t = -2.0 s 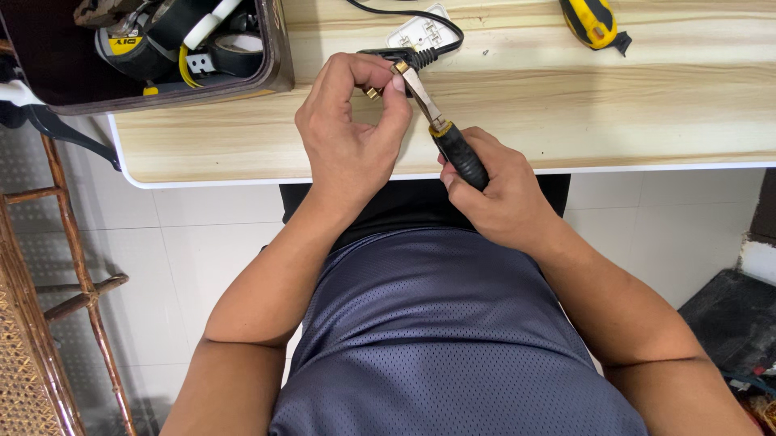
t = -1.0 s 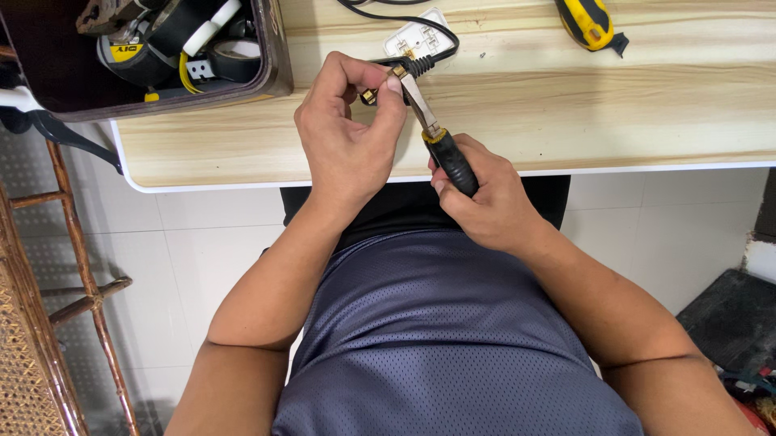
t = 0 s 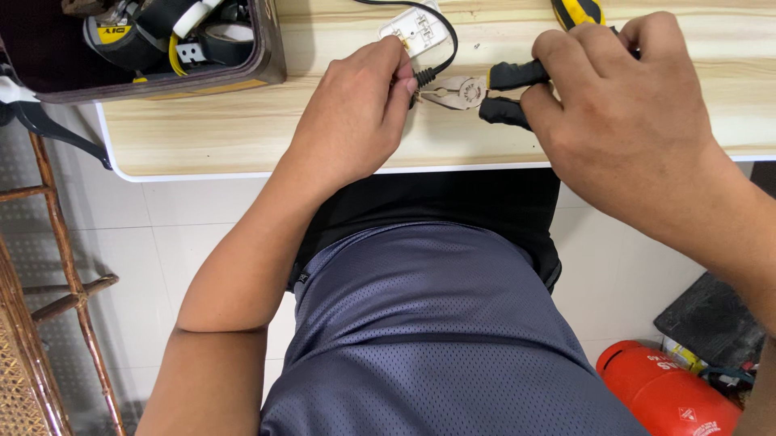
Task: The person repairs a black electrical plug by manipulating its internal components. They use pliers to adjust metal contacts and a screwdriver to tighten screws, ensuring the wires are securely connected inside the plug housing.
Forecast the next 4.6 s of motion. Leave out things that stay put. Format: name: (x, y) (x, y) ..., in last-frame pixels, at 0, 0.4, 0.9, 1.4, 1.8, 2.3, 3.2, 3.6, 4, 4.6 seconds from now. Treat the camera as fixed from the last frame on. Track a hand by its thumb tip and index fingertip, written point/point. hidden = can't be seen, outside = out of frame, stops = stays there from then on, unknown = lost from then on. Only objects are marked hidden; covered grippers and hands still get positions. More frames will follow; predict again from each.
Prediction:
pliers with black and yellow handles: (490, 94) (486, 95) (471, 102) (474, 106) (476, 108) (524, 78) (475, 112) (465, 110) (466, 115) (511, 94)
black plug housing with brass contacts and cord: (405, 87) (399, 83) (382, 79) (389, 91) (390, 96) (395, 80) (392, 74) stops
left hand: (408, 79)/(398, 77) (417, 93)/(404, 68) (394, 81)/(392, 70) (394, 79)/(395, 71) (397, 80)/(399, 80) (383, 70)/(389, 63) (395, 68)/(398, 66) (397, 77)/(400, 74) (400, 85)/(399, 81) (388, 76)/(390, 70)
right hand: (548, 100)/(550, 91) (540, 110)/(541, 97) (507, 149)/(507, 117) (514, 147)/(509, 121) (518, 146)/(508, 121) (562, 131)/(536, 108) (476, 158)/(477, 124) (475, 152)/(473, 114) (475, 153)/(476, 123) (502, 140)/(511, 116)

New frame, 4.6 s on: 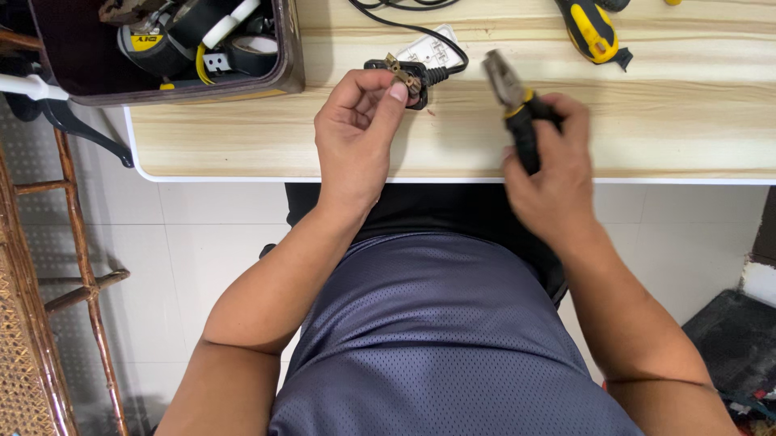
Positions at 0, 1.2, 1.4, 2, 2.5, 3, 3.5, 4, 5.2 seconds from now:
pliers with black and yellow handles: (521, 109) (570, 92) stops
black plug housing with brass contacts and cord: (400, 84) (422, 83) (413, 76) (412, 81) (413, 85) (412, 86) (409, 86) (405, 86) (409, 81)
left hand: (401, 88)/(402, 82) (413, 130)/(360, 26) (415, 123)/(386, 31) (408, 111)/(389, 43) (412, 121)/(390, 51) (413, 118)/(390, 63) (417, 120)/(391, 61) (408, 108)/(385, 62) (404, 107)/(391, 54)
right hand: (510, 152)/(520, 129) (457, 71)/(457, 52) (460, 71)/(460, 52) (458, 106)/(458, 96) (447, 100)/(445, 96) (446, 97)/(437, 95) (457, 95)/(441, 87) (452, 90)/(435, 85) (459, 90)/(441, 73)

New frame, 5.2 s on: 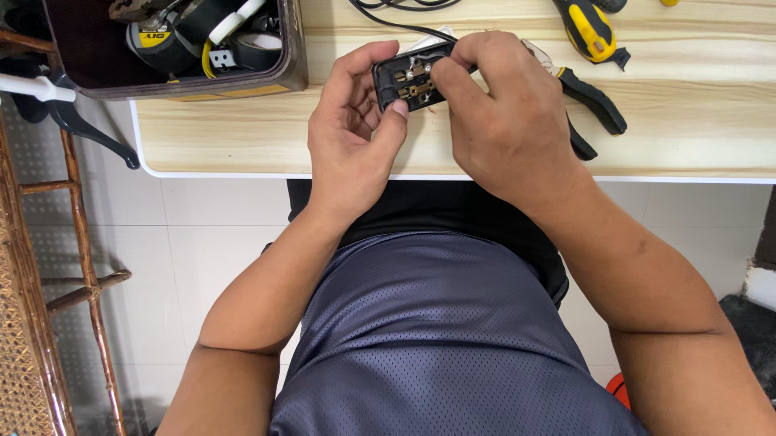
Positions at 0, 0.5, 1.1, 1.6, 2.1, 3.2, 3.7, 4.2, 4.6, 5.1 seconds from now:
black plug housing with brass contacts and cord: (411, 80) (409, 77) (406, 77) (408, 80) (411, 80) (406, 90) (402, 90) (406, 96) (410, 85) (408, 83)
left hand: (406, 106)/(393, 53) (404, 103)/(386, 48) (407, 91)/(381, 39) (413, 98)/(384, 55) (412, 95)/(387, 49) (408, 100)/(385, 51) (413, 104)/(394, 54) (419, 105)/(402, 64) (403, 103)/(394, 41) (400, 96)/(392, 42)
right hand: (460, 89)/(443, 72) (447, 92)/(436, 79) (437, 90)/(452, 49) (431, 90)/(442, 84) (434, 93)/(459, 66) (428, 102)/(453, 76) (425, 98)/(448, 73) (432, 105)/(447, 70) (440, 96)/(446, 63) (442, 91)/(443, 63)

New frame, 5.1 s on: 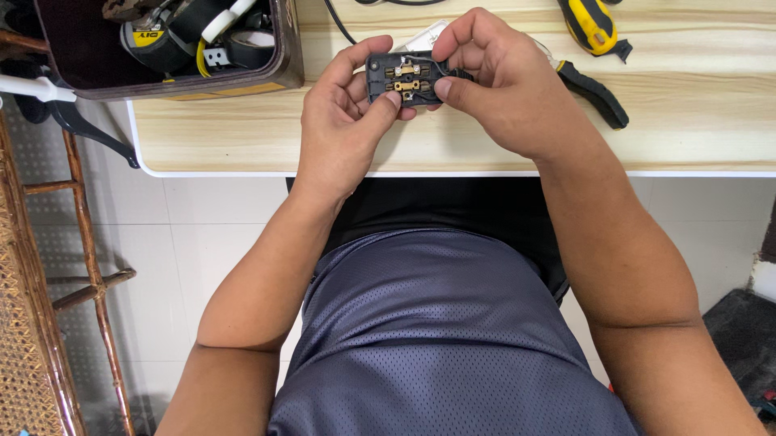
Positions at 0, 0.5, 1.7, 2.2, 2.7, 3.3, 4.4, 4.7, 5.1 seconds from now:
pliers with black and yellow handles: (561, 81) (561, 81) (560, 77) (562, 84) (498, 116) (485, 112) (488, 119) (484, 121) (480, 118)
left hand: (397, 93)/(389, 38) (406, 82)/(392, 29) (388, 75)/(375, 81) (389, 72)/(403, 66) (404, 80)/(409, 28) (406, 84)/(403, 38) (403, 87)/(407, 44) stops
right hand: (439, 87)/(440, 58) (433, 100)/(434, 60) (548, 105)/(576, 68) (550, 115)/(575, 103) (491, 154)/(517, 125) (482, 153)/(503, 123) (482, 157)/(506, 130) stops

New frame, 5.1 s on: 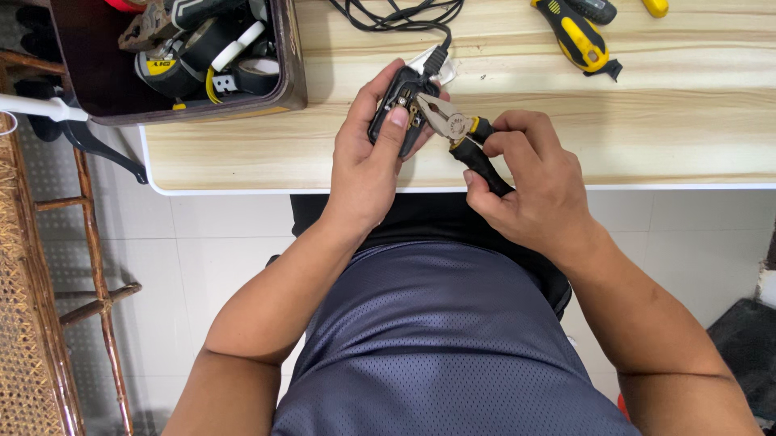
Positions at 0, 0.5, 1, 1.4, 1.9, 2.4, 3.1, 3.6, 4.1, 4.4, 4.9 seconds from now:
pliers with black and yellow handles: (469, 136) (489, 135) (501, 140) (501, 143) (496, 148) (510, 120) (535, 88) (536, 82) (536, 88) stops
black plug housing with brass contacts and cord: (403, 110) (399, 113) (386, 118) (398, 114) (400, 115) (404, 112) (381, 115) (349, 111) (364, 119) (377, 129) (394, 128)
tiny metal screw: (483, 76) (483, 76) (483, 76) (483, 76) (483, 76) (483, 76) (483, 76) (483, 76) (481, 81) (471, 90) (401, 136)
left hand: (400, 108)/(404, 63) (390, 108)/(403, 65) (395, 113)/(401, 78) (399, 121)/(397, 61) (401, 129)/(397, 66) (403, 133)/(398, 57) (394, 122)/(386, 71) (360, 119)/(353, 76) (353, 136)/(355, 77) (367, 139)/(368, 100) (397, 145)/(382, 96)
right hand: (474, 176)/(491, 148) (492, 173)/(514, 148) (504, 176)/(520, 152) (507, 181)/(520, 156) (503, 183)/(513, 158) (510, 154)/(531, 133) (535, 124)/(550, 109) (529, 115)/(538, 96) (504, 82)/(496, 83) (486, 93)/(486, 92) (419, 127)/(413, 123)

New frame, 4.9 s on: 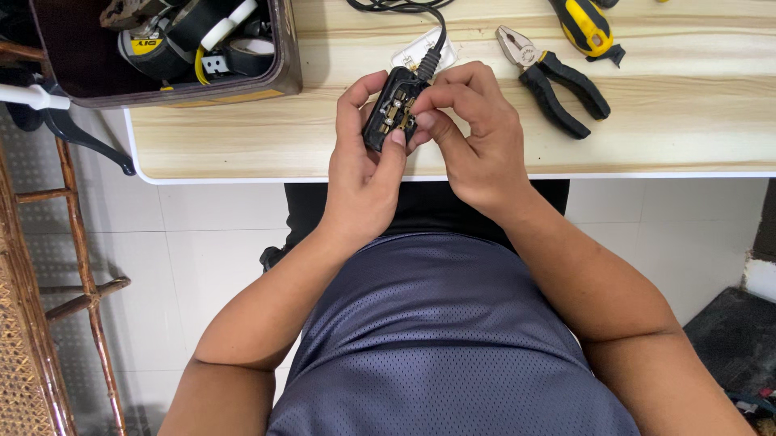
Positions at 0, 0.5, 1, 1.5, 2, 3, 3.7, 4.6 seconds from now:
black plug housing with brass contacts and cord: (395, 110) (396, 110) (398, 106) (396, 100) (382, 92) (368, 83) (376, 86) (378, 85)
left hand: (399, 128)/(383, 76) (401, 134)/(381, 74) (403, 128)/(382, 74) (400, 114)/(386, 65) (383, 107)/(371, 58) (372, 101)/(356, 51) (377, 101)/(363, 50) (386, 105)/(371, 53)
right hand: (422, 109)/(416, 105) (414, 113)/(417, 103) (415, 107)/(422, 99) (428, 101)/(417, 85) (627, 32)/(626, 6) (434, 168)/(416, 160) (449, 134)/(453, 129) (394, 87)/(392, 78)

